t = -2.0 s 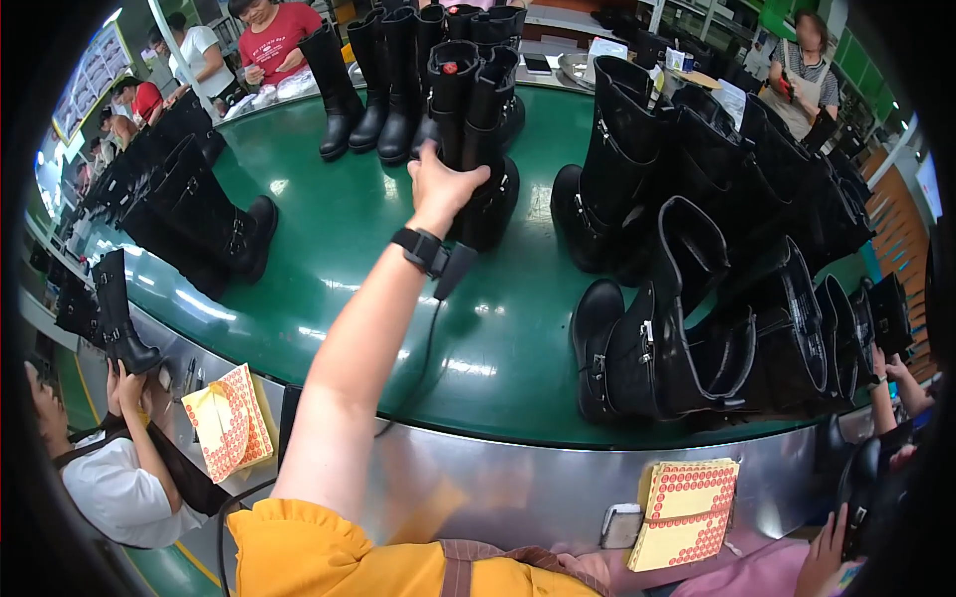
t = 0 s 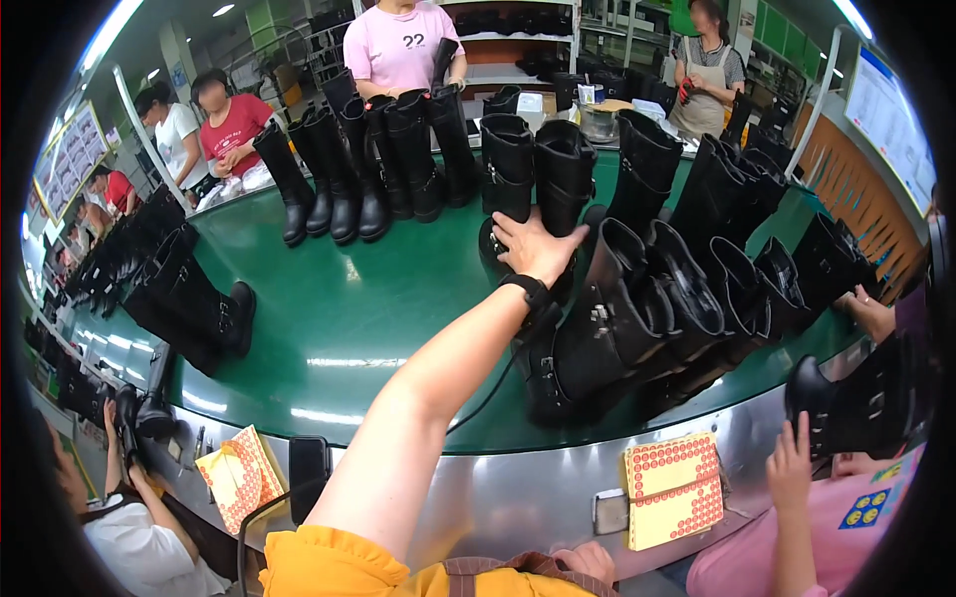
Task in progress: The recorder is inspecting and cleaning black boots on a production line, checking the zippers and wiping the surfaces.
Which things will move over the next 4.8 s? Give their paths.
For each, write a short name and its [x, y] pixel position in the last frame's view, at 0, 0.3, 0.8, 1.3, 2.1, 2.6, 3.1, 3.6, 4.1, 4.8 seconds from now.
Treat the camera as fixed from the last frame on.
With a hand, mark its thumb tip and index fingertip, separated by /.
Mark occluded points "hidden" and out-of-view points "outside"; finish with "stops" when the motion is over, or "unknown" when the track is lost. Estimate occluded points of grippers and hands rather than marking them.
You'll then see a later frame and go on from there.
black quilted buckle boot: [508, 187] [427, 159] [356, 533] [403, 530] outside outside [442, 587] outside outside outside
black quilted buckle boot: [563, 191] [482, 178] outside [510, 587] outside stops
small metal thread snips: [733, 507] [733, 507] [733, 507] [733, 507] [733, 507] [733, 459] outside outside outside outside
left hand: [572, 230]/[541, 211] [465, 189]/[445, 201] [449, 566]/[414, 535] [465, 581]/[470, 573] [402, 587]/[447, 489] [427, 540]/[451, 509] [427, 547]/[430, 515] outside/[433, 576] outside outside
right hand: [791, 453]/[789, 432] [561, 559]/[567, 561] outside/[528, 545] [537, 571]/[538, 550] [696, 495]/[698, 483] [735, 467]/[736, 460] outside outside outside outside

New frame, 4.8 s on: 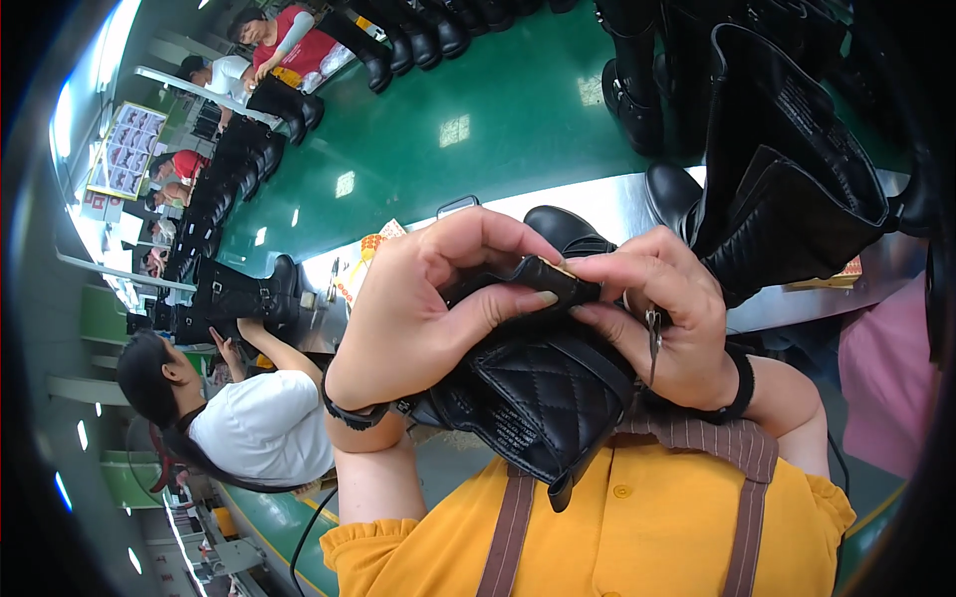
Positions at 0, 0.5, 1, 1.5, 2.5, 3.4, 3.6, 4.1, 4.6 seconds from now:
black quilted buckle boot: [545, 358] [559, 360] [559, 352] [564, 350] [563, 351] [574, 340] [577, 338] [577, 333] [581, 322]
small metal thread snips: [653, 337] [668, 327] [629, 284] [618, 279] [616, 278] [624, 260] [626, 261] [623, 257] [643, 249]
left hand: [542, 308]/[543, 249] [556, 350]/[565, 274] [552, 325]/[537, 276] [551, 320]/[528, 275] [521, 297]/[559, 272] [549, 287]/[560, 246] [563, 295]/[553, 248] [564, 293]/[558, 248] [560, 269]/[571, 228]
right hand: [586, 312]/[575, 268] [594, 307]/[587, 279] [609, 314]/[631, 264] [606, 303]/[629, 271] [612, 301]/[625, 263] [621, 280]/[637, 252] [623, 281]/[637, 250] [618, 277]/[633, 246] [628, 271]/[647, 238]

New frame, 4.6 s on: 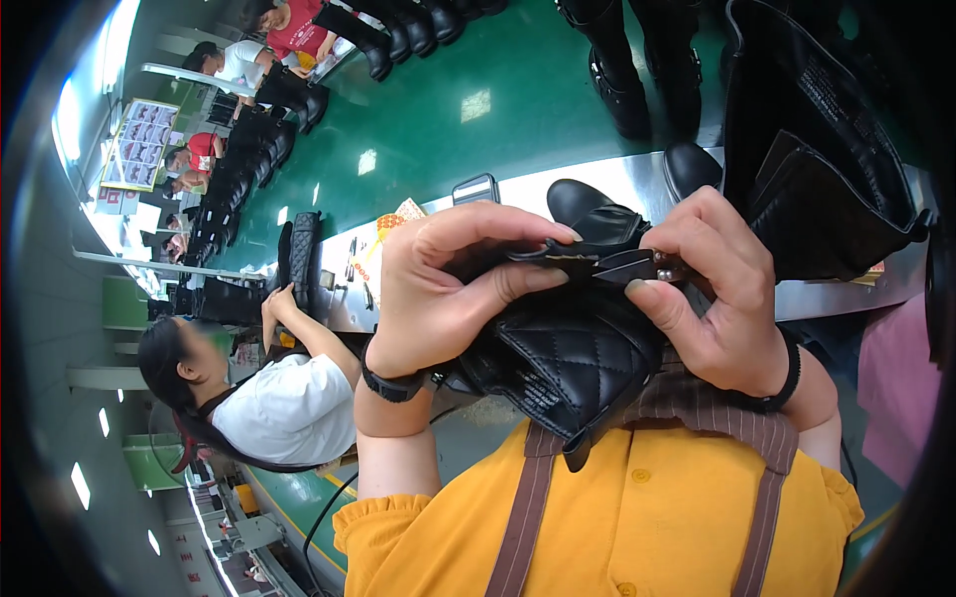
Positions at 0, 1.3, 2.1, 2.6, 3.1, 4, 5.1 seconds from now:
black quilted buckle boot: [568, 340] [594, 334] [597, 327] [607, 331] [618, 326] [632, 334] [647, 337]
small metal thread snips: [639, 267] [642, 255] [640, 244] [649, 241] [704, 250] [679, 245] [702, 238]
left hand: [550, 280]/[561, 238] [569, 277]/[581, 233] [576, 263]/[578, 229] [583, 256]/[582, 231] [608, 261]/[598, 226] [607, 263]/[604, 236] [632, 265]/[629, 235]
right hand: [625, 285]/[647, 250] [637, 274]/[656, 244] [633, 263]/[652, 232] [641, 262]/[664, 230] [685, 259]/[711, 228] [671, 267]/[692, 236] [693, 258]/[714, 223]

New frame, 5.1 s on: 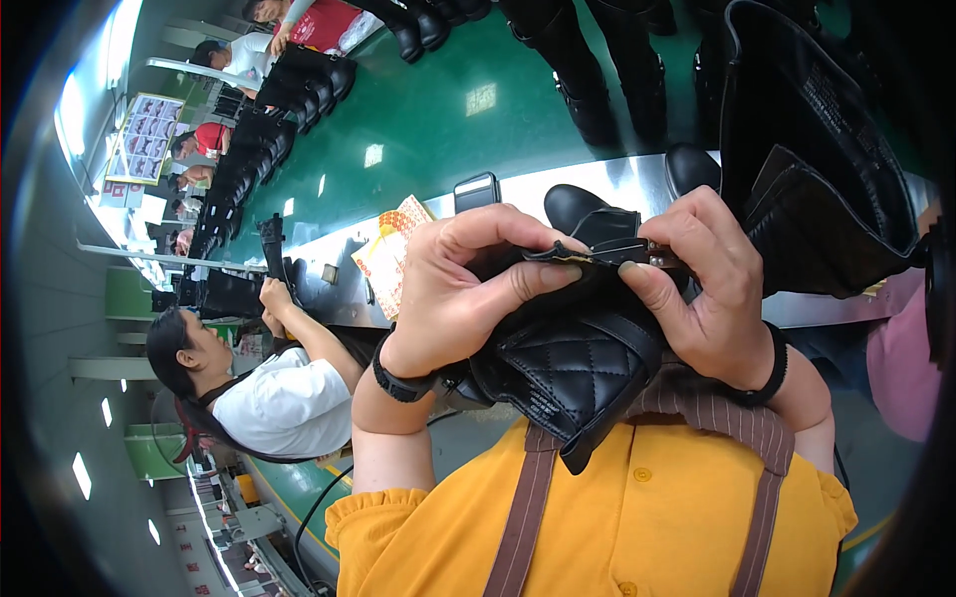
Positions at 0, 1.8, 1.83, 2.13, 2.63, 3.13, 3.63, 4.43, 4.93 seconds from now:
black quilted buckle boot: [571, 340] [589, 338] [589, 338] [589, 337] [594, 332] [591, 316] [596, 314] [606, 310] [612, 306]
small metal thread snips: [633, 252] [648, 244] [647, 244] [647, 240] [652, 237] [643, 229] [653, 230] [657, 223] [658, 222]
left hand: [560, 277]/[556, 252] [579, 263]/[572, 237] [579, 263]/[572, 238] [587, 265]/[578, 236] [589, 261]/[581, 232] [588, 252]/[579, 226] [587, 243]/[576, 209] [581, 243]/[592, 181] [581, 238]/[594, 193]
right hand: [624, 270]/[646, 238] [638, 270]/[661, 230] [637, 267]/[660, 229] [636, 261]/[661, 228] [645, 255]/[669, 222] [635, 248]/[652, 216] [645, 244]/[664, 215] [649, 242]/[669, 209] [649, 240]/[669, 206]

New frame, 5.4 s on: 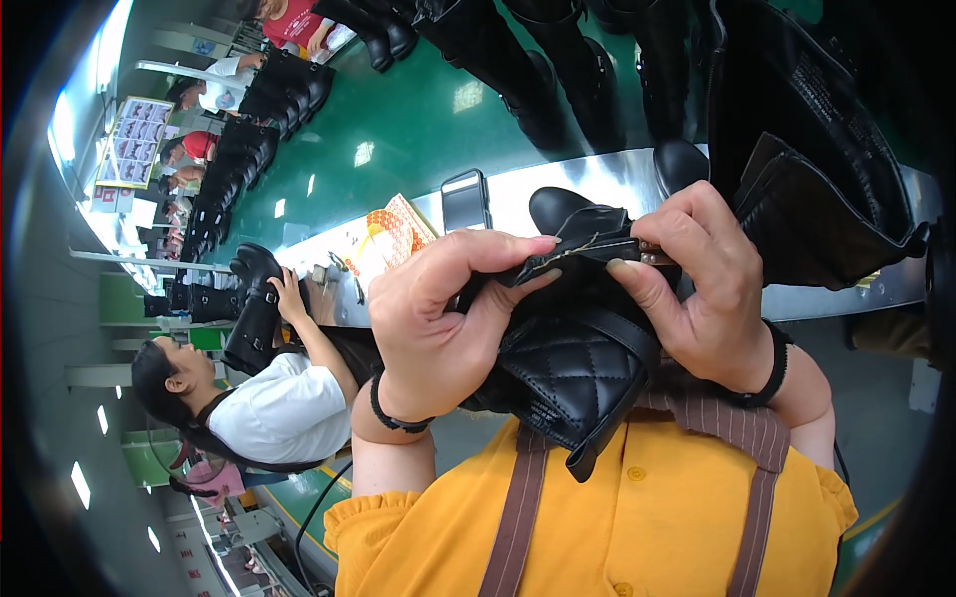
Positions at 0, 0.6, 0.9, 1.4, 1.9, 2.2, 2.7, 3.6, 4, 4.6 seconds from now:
black quilted buckle boot: [571, 343] [583, 347] [584, 343] [585, 349] [592, 346] [598, 344] [600, 340] [615, 341] [611, 334] [643, 362]
small metal thread snips: [623, 252] [635, 260] [635, 260] [660, 245] [649, 265] [652, 264] [645, 260] [667, 260] [662, 261] [707, 279]
left hand: [526, 269]/[525, 249] [530, 276]/[536, 267] [524, 277]/[544, 267] [523, 286]/[556, 268] [555, 282]/[560, 270] [552, 280]/[565, 268] [548, 277]/[569, 264] [570, 271]/[582, 262] [558, 268]/[584, 261] [601, 294]/[625, 282]
right hand: [615, 269]/[636, 235] [626, 278]/[647, 241] [626, 279]/[650, 241] [643, 274]/[664, 237] [642, 286]/[662, 247] [644, 287]/[664, 248] [639, 281]/[656, 242] [663, 279]/[678, 242] [653, 280]/[670, 242] [698, 295]/[717, 264]

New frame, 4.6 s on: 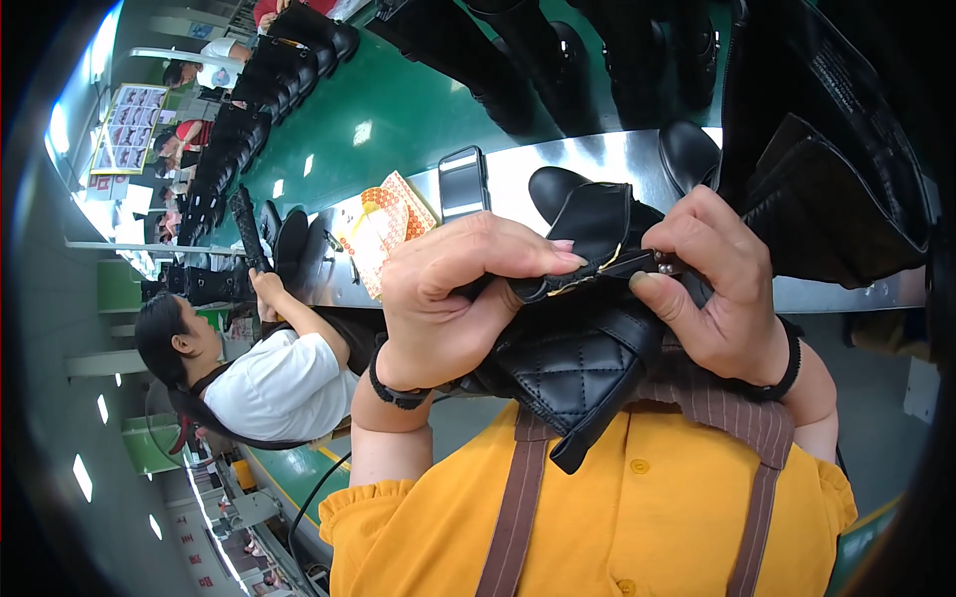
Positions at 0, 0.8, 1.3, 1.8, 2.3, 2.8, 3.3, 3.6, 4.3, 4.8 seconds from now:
black quilted buckle boot: [572, 340] [590, 345] [597, 317] [601, 306] [602, 306] [603, 303] [607, 294] [600, 278] [610, 282] [613, 278]
small metal thread snips: [642, 264] [652, 272] [650, 251] [650, 234] [659, 218] [651, 224] [669, 184] [647, 196] stops
left hand: [536, 276]/[552, 265] [533, 275]/[577, 273] [560, 259]/[590, 241] [546, 242]/[587, 227] [583, 243]/[580, 228] [582, 239]/[585, 223] [594, 238]/[604, 219] [578, 220]/[580, 199] [599, 223]/[595, 197] [602, 217]/[600, 194]
right hand: [633, 280]/[653, 250] [647, 294]/[660, 259] [649, 264]/[665, 235] [646, 252]/[663, 223] [652, 240]/[665, 207] [644, 241]/[658, 211] [648, 209]/[662, 183] [639, 215]/[658, 182] [650, 214]/[668, 184] [649, 211]/[666, 181]

